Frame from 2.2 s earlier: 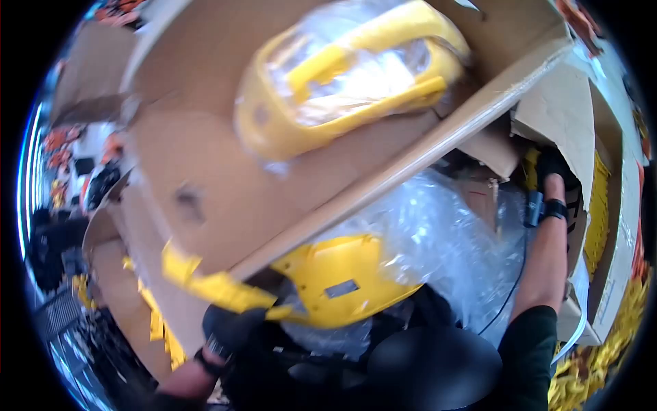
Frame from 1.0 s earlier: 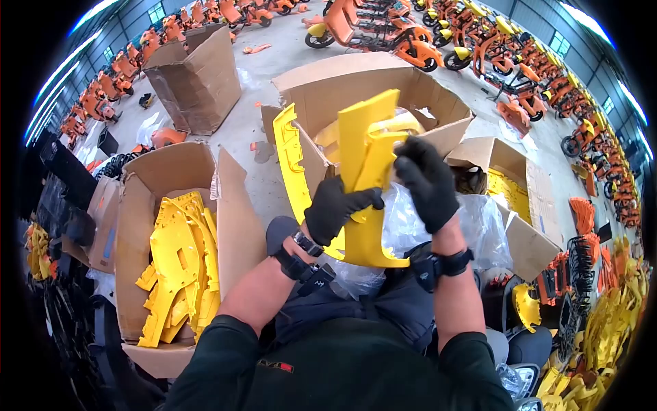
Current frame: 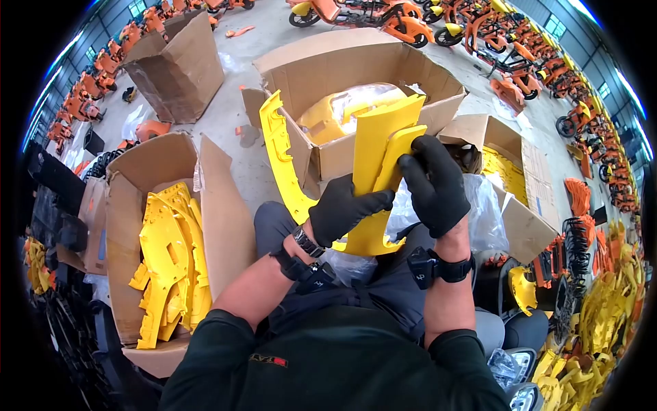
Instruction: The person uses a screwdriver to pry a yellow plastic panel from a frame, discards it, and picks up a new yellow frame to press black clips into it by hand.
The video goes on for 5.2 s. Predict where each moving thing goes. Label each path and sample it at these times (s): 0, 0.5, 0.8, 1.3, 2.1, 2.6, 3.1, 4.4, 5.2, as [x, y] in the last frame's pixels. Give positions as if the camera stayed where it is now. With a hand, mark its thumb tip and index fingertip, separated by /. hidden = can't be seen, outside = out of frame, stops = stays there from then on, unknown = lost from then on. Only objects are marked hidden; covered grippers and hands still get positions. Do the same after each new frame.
yellow U-shaped plastic frame: [361, 232] [359, 238] [360, 239] [359, 236] [351, 226] [348, 210] [353, 233] [350, 224] [352, 220]
small yellow plastic panel: [395, 162] [394, 167] [391, 168] [383, 158] [369, 143] hidden hidden hidden hidden
yellow-handled screwdriver: hidden hidden hidden hidden hidden hidden [496, 396] [423, 302] [372, 257]
left hand: [387, 194]/[386, 183] [388, 201]/[387, 184] [390, 202]/[385, 187] [383, 190]/[378, 182] [370, 157]/[365, 156] [337, 168]/[340, 153] [327, 172]/[334, 165] [341, 181]/[342, 165] [325, 229]/[322, 201]
right hand: [407, 160]/[410, 146] [405, 159]/[410, 145] [394, 160]/[403, 149] [376, 151]/[378, 146] [365, 176]/[363, 165] [366, 215]/[369, 193] [489, 390]/[490, 390] [454, 277]/[444, 277] [377, 270]/[371, 250]

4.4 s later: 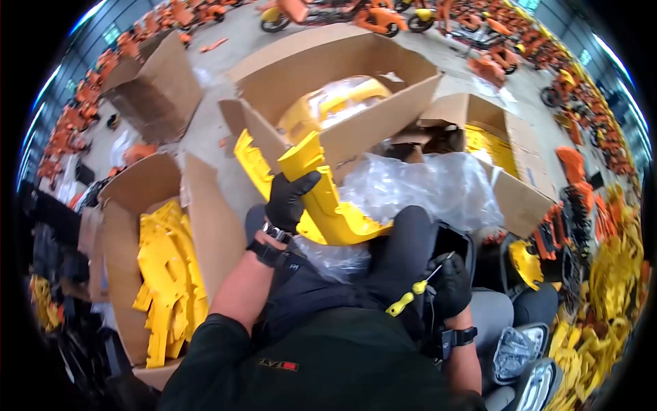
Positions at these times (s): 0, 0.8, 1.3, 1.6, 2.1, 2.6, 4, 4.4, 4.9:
yellow U-shaped plastic frame: [331, 216] [332, 211] [329, 213] [328, 207] [308, 212] [323, 221] [288, 209] [281, 205] [254, 207]
yellow-handled screwdriver: [419, 288] [358, 247] [358, 252] [341, 224] [331, 202] [358, 232] [337, 219] [419, 249] [417, 249]
left hand: [315, 174]/[315, 159] [305, 224]/[299, 196] [319, 242]/[313, 213] [318, 239]/[306, 209] [322, 226]/[317, 202] [304, 226]/[299, 206] [303, 224]/[297, 205] [177, 170]/[199, 156] [98, 224]/[141, 204]
right hand: [447, 258]/[438, 260] [365, 260]/[356, 241] [369, 266]/[361, 248] [342, 242]/[342, 223] [325, 216]/[328, 202] [363, 238]/[356, 227] [325, 228]/[326, 222] [415, 227]/[409, 226] [412, 232]/[404, 234]

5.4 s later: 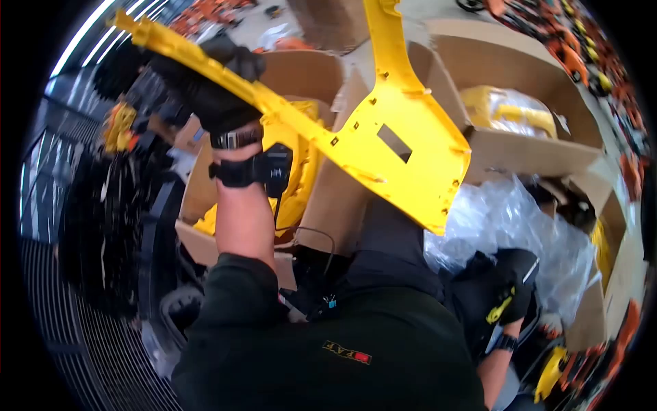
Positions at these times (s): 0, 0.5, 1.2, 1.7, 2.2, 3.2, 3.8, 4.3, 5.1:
yellow U-shaped plastic frame: [370, 118] [203, 138] hidden hidden hidden hidden hidden hidden hidden
yellow-handled screwdriver: [512, 293] [511, 290] [511, 283] hidden hidden [519, 295] [545, 293] [544, 383] [560, 341]
yellow U-shaped plastic frame: [513, 111] [513, 111] [513, 111] [530, 109] [557, 86] [576, 96] [551, 146] [533, 189] [542, 182]
clear plastic wrapping bag: [513, 103] [513, 103] [513, 103] [528, 102] [556, 92] [546, 79] [515, 133] [508, 238] [508, 219]
left hand: [153, 82]/[214, 48] [130, 177]/[143, 165] [453, 108]/[443, 105] [512, 114]/[515, 98] [540, 89]/[539, 90] [451, 46]/[454, 18] [380, 66]/[386, 31] [374, 23]/[395, 7] [428, 98]/[437, 96]
right hand: [518, 275]/[510, 274] [516, 270]/[509, 265] [514, 267]/[507, 266] [520, 248]/[513, 247] [519, 259]/[512, 257] [535, 273]/[521, 274] [544, 281]/[550, 270] [543, 374]/[546, 378] [561, 327]/[577, 320]

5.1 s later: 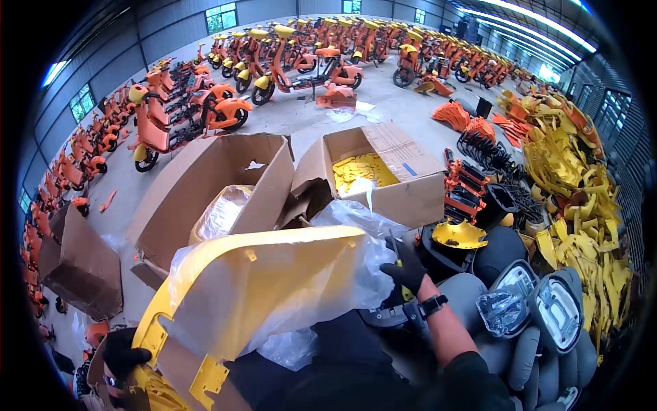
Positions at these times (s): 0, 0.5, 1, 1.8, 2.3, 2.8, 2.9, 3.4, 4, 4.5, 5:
yellow-handled screwdriver: [399, 264] hidden hidden hidden [441, 321] [511, 344] [518, 329] hidden hidden hidden hidden
yellow U-shaped plastic frame: [231, 283] [241, 292] [172, 266] [107, 244] [140, 167] [232, 176] [238, 182] [219, 173] [266, 207] [286, 223] [292, 253]
clear plastic wrapping bag: [282, 288] [278, 303] [389, 271] [328, 245] stops
left hand: [145, 353]/[149, 338] [170, 335]/[149, 302] [110, 321]/[97, 296] [62, 322]/[54, 304] [109, 289]/[117, 283] [184, 273]/[189, 267] [189, 272]/[195, 267] [197, 284]/[203, 274] [232, 318]/[233, 311] [252, 324]/[262, 327] [264, 331]/[266, 322]
right hand: [383, 266]/[386, 241] [363, 267]/[365, 255] [456, 243]/[462, 241] [256, 309]/[243, 284] [439, 317]/[439, 306] [509, 340]/[519, 333] [515, 330]/[525, 321] [504, 310]/[508, 307] [500, 312]/[505, 307] [506, 310]/[510, 310] [450, 295]/[450, 293]

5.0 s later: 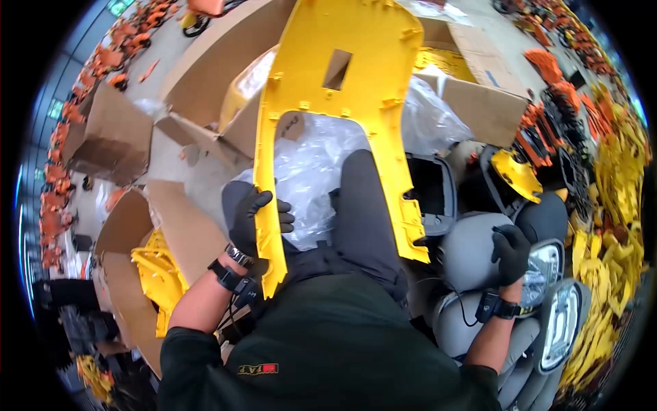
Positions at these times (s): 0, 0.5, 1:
yellow U-shaped plastic frame: [331, 98] [284, 114] [254, 154]
left hand: [269, 191]/[277, 183] [236, 202]/[253, 205] [204, 226]/[226, 232]
right hand: [496, 233]/[496, 230] [345, 170]/[346, 163] [500, 189]/[501, 175]

